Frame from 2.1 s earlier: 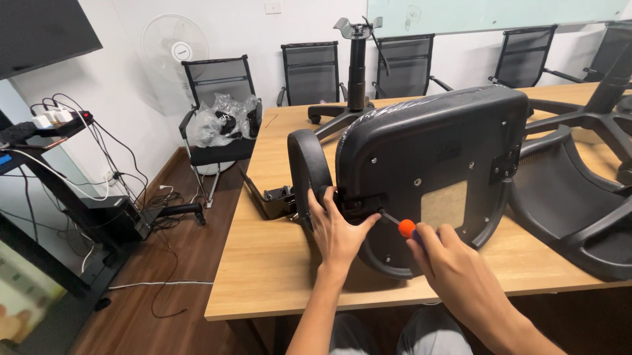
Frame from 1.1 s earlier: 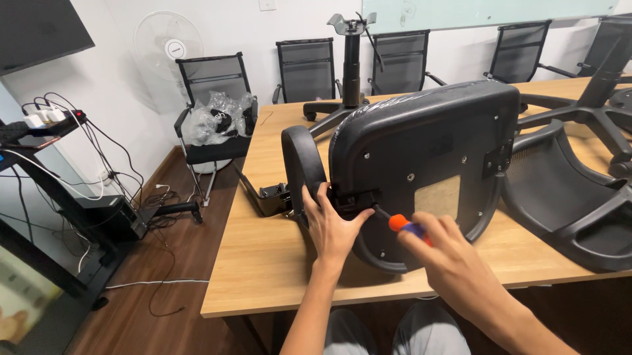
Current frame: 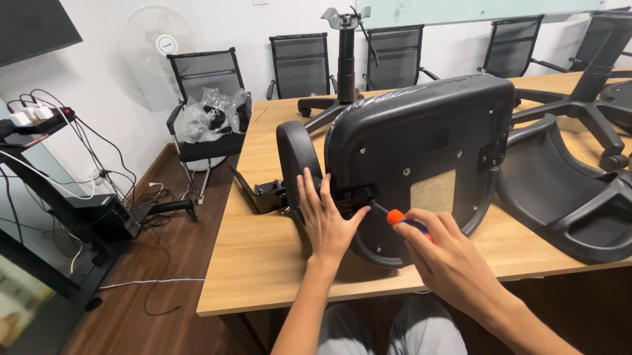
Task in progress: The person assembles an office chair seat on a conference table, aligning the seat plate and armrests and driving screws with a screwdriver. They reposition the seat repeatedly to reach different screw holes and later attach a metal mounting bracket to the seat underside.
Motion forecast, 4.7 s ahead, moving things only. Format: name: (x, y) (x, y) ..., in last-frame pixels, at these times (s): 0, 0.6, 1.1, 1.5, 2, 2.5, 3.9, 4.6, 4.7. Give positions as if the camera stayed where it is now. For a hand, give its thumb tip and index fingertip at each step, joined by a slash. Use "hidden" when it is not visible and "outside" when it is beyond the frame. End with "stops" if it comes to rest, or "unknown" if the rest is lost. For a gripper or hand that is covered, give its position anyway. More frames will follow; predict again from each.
left hand: (368, 206)/(325, 174) (371, 209)/(348, 159) (370, 209)/(369, 199) stops
right hand: (407, 246)/(400, 225) (409, 242)/(415, 218) (430, 255)/(413, 243) (394, 250)/(402, 214) (400, 257)/(394, 234) (395, 253)/(409, 217) (412, 243)/(415, 218) (415, 233)/(427, 213) (419, 234)/(426, 216)

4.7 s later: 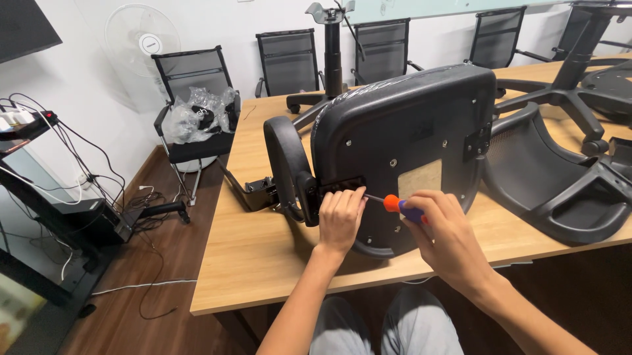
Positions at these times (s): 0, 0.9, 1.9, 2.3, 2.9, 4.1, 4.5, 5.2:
orange and blue screwdriver: (394, 204) (399, 204) (286, 250) (286, 259) (298, 249) (388, 207) (379, 210) (356, 211)
small black screw: hidden hidden (254, 251) (255, 268) hidden (255, 258) stops
left hand: (365, 201)/(362, 188) (368, 200)/(364, 192) (260, 251)/(256, 247) (262, 266)/(258, 263) (263, 253)/(259, 251) (340, 198)/(314, 130) stops
right hand: (406, 222)/(411, 204) (409, 223)/(419, 203) (296, 260)/(302, 242) (296, 268)/(303, 250) (313, 261)/(323, 244) (406, 224)/(421, 207) (389, 228)/(407, 213) (349, 225)/(367, 226)

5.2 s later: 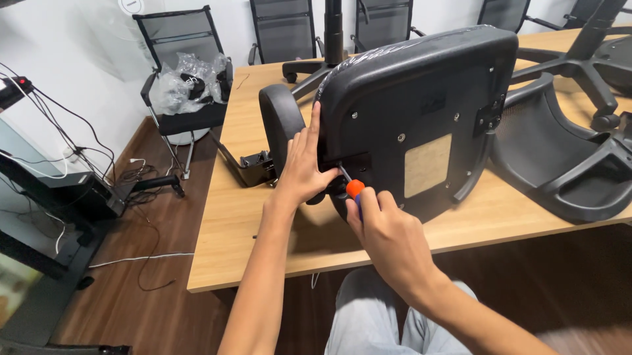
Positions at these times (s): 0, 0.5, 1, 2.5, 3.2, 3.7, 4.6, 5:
orange and blue screwdriver: (357, 189) (360, 186) (354, 182) (341, 186) (349, 189) (353, 186) stops
right hand: (349, 204)/(368, 205) (371, 216)/(372, 202) (387, 221)/(367, 205) (362, 222)/(337, 204) (352, 211)/(358, 192) (358, 219)/(361, 198) (350, 222)/(351, 178) (361, 198)/(374, 186)

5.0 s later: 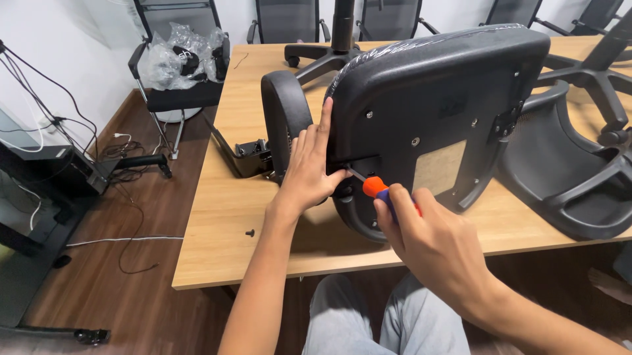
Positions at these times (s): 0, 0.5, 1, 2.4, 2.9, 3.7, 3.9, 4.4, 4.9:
right hand: (380, 206)/(395, 194) (392, 230)/(379, 195) (386, 237)/(367, 211) (386, 231)/(385, 198) (363, 229)/(375, 181) (381, 222)/(386, 196) (382, 227)/(380, 204) (362, 230)/(380, 182) (377, 220)/(387, 202)

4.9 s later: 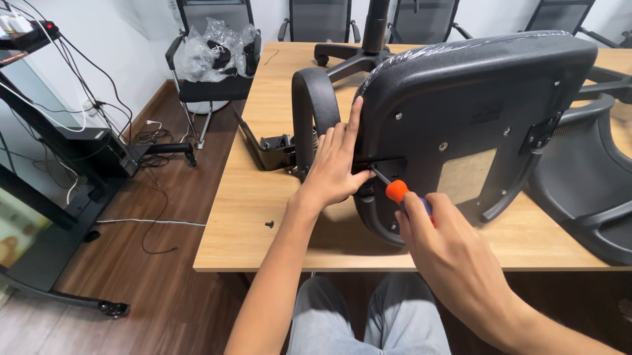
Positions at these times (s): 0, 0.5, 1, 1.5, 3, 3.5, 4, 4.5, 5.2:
orange and blue screwdriver: (398, 191) (395, 192) (400, 191) (397, 190) (398, 190) (403, 194) (399, 193) (409, 201) (405, 197)
left hand: (371, 177)/(355, 99) (371, 178)/(354, 99) (372, 178)/(355, 99) (373, 179)/(349, 106) (368, 174)/(371, 165) stops
right hand: (399, 220)/(411, 203) (424, 243)/(400, 201) (401, 222)/(422, 181) (424, 235)/(405, 197) (423, 232)/(406, 211) (408, 214)/(422, 192) (422, 232)/(403, 202) (402, 213)/(432, 161) (409, 220)/(423, 210)

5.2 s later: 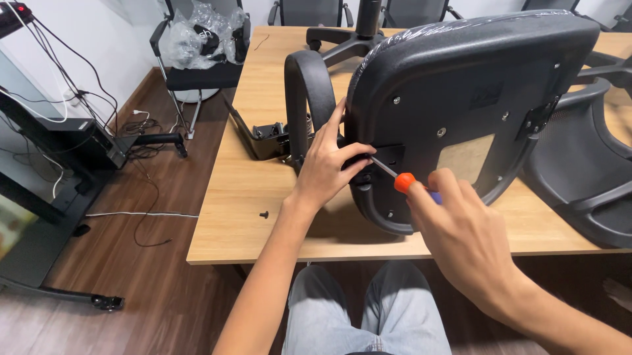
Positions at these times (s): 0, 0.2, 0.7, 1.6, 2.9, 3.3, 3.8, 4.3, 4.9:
orange and blue screwdriver: (407, 183) (407, 185) (419, 178) (413, 176) (411, 173) (409, 173) (405, 173) (412, 171) (403, 177)
left hand: (369, 164)/(370, 152) (370, 163)/(371, 151) (369, 162)/(369, 150) (368, 163)/(364, 148) (367, 159)/(356, 148) (368, 159)/(356, 150) (367, 161)/(357, 149) (367, 162)/(351, 150) (368, 163)/(370, 149)
right hand: (412, 207)/(425, 197) (431, 219)/(412, 186) (425, 196)/(433, 169) (450, 209)/(414, 181) (412, 200)/(434, 157) (419, 189)/(431, 175) (434, 210)/(410, 193) (422, 190)/(436, 166) (450, 223)/(430, 216)

